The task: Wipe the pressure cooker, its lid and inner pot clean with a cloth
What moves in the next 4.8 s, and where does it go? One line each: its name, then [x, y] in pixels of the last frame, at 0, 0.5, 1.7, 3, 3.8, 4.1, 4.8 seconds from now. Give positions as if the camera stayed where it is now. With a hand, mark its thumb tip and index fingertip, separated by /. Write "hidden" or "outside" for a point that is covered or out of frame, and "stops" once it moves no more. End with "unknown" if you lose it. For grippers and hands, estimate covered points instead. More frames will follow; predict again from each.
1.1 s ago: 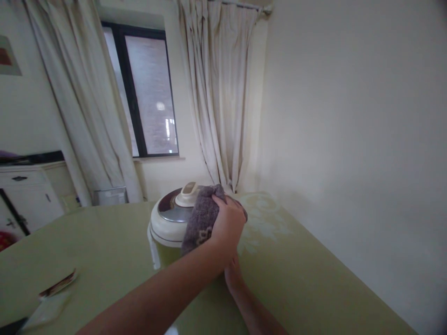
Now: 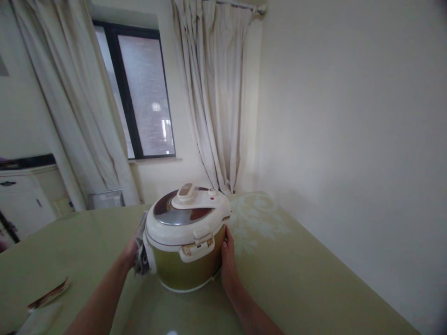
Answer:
grey patterned cloth: [142, 248] [157, 261] [213, 252] hidden [154, 242] [158, 259] [186, 212]
gold and white pressure cooker body: [187, 259] [187, 259] [187, 259] [180, 267] [189, 286] [201, 288] [201, 288]
round pressure cooker lid: [187, 210] [187, 210] [187, 210] [183, 213] [187, 224] [200, 228] [200, 228]
left hand: [152, 219]/[159, 223] [155, 262]/[144, 246] [233, 267]/[246, 253] unknown

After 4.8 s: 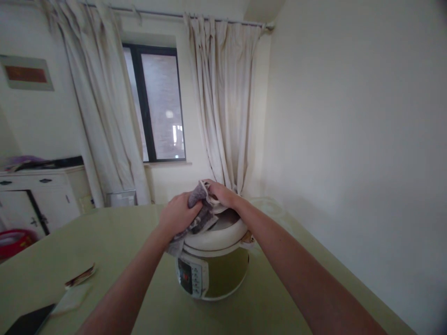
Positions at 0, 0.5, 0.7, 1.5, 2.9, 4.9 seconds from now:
grey patterned cloth: [198, 212] [196, 238] [220, 247] [202, 231] [187, 206] hidden
left hand: [199, 201]/[196, 199] [197, 230]/[196, 211] [228, 255]/[231, 227] [199, 232]/[203, 212] [193, 201]/[192, 199] unknown
right hand: [204, 185]/[197, 191] [202, 185]/[196, 192] [201, 186]/[196, 194] [200, 186]/[198, 196] [207, 192]/[199, 194] [207, 194]/[197, 195]

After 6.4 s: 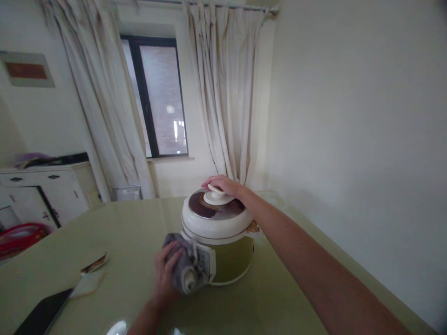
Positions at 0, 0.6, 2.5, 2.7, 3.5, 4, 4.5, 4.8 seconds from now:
grey patterned cloth: [186, 264] [211, 261] [193, 277] [221, 299] [186, 268] [208, 215] [226, 231] [250, 235]
gold and white pressure cooker body: [220, 257] [220, 257] [224, 258] [230, 270] [233, 277] stops
round pressure cooker lid: [217, 208] [217, 208] [222, 209] [229, 215] [231, 220] stops
left hand: [185, 262]/[182, 252] [209, 268]/[216, 250] [186, 259]/[187, 253] [216, 300]/[216, 275] [188, 237]/[188, 242] [207, 203]/[204, 197] [223, 217]/[219, 210] [252, 244]/[252, 225]
right hand: [210, 185]/[203, 189] [207, 185]/[203, 189] [211, 191]/[219, 185] [221, 200]/[221, 191] [221, 201]/[222, 193] [228, 181]/[219, 187] [230, 176]/[222, 178] [221, 186]/[222, 190]

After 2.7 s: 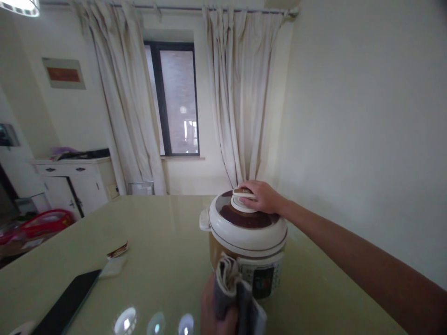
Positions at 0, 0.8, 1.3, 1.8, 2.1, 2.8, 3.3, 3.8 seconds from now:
grey patterned cloth: [236, 296] [201, 263] [225, 214] [243, 230] [268, 236] [260, 287] [236, 289] [227, 292]
gold and white pressure cooker body: [248, 268] [250, 275] [250, 275] [250, 275] [250, 275] [250, 275] [238, 258] [232, 249]
round pressure cooker lid: [247, 215] [250, 220] [250, 220] [250, 220] [250, 220] [250, 220] [237, 212] [230, 206]
left hand: [231, 297]/[231, 273] [204, 233]/[203, 239] [224, 202]/[221, 196] [240, 217]/[236, 210] [271, 246]/[270, 227] [295, 297]/[293, 291] [276, 303]/[271, 294] [253, 303]/[252, 286]
right hand: [239, 200]/[237, 192] [238, 202]/[238, 194] [246, 183]/[236, 188] [247, 178]/[238, 179] [238, 187]/[239, 191] [233, 201]/[238, 195] [225, 197]/[231, 191] [219, 189]/[228, 184]

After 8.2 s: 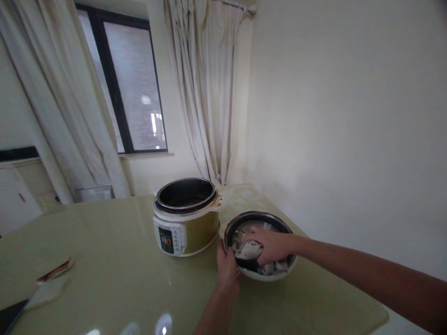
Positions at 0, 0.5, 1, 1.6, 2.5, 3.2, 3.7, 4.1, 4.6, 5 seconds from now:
grey patterned cloth: [253, 249] [257, 220] [232, 236] [289, 275] [254, 269] [270, 275] [265, 287] [265, 239] [255, 240] [262, 256]
round pressure cooker lid: [259, 246] [263, 250] [265, 250] [256, 245] [256, 242] [256, 244] [253, 242] [250, 246] stops
left hand: [234, 242]/[227, 233] [233, 245]/[225, 229] [232, 245]/[225, 229] [227, 242]/[217, 228] [249, 270]/[245, 249] [277, 260]/[268, 252] [273, 285]/[262, 260] [271, 233]/[269, 224] [264, 238]/[258, 229] [272, 251]/[263, 241]
right hand: [261, 262]/[244, 244] [262, 219]/[247, 212] [238, 245]/[227, 240] [284, 273]/[265, 263] [272, 224]/[267, 217] [272, 223]/[268, 220] [274, 227]/[271, 223] [277, 227]/[271, 228] [276, 231]/[272, 228] [276, 231]/[273, 230]

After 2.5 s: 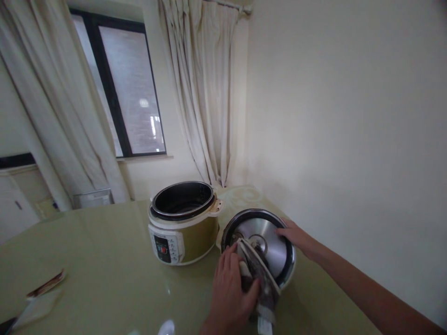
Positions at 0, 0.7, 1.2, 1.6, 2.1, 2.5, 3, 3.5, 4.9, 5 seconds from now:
grey patterned cloth: [257, 279] [274, 286] [270, 300] [268, 246] [257, 247] [265, 264] [252, 234] [251, 227] [236, 227] [229, 227]
round pressure cooker lid: [258, 249] [258, 252] [256, 249] [252, 253] [254, 254] [254, 255] [258, 260] [256, 256] [242, 251] [241, 251]
left hand: [252, 281]/[246, 258] [281, 269]/[272, 259] [278, 297]/[265, 268] [274, 239]/[271, 230] [267, 244]/[260, 235] [275, 259]/[266, 247] [256, 220]/[249, 214] [254, 217]/[248, 207] [236, 216]/[233, 210] [228, 215]/[226, 210]
right hand: [275, 229]/[269, 221] [275, 228]/[271, 225] [277, 232]/[273, 228] [280, 233]/[274, 233] [279, 237]/[275, 233] stops

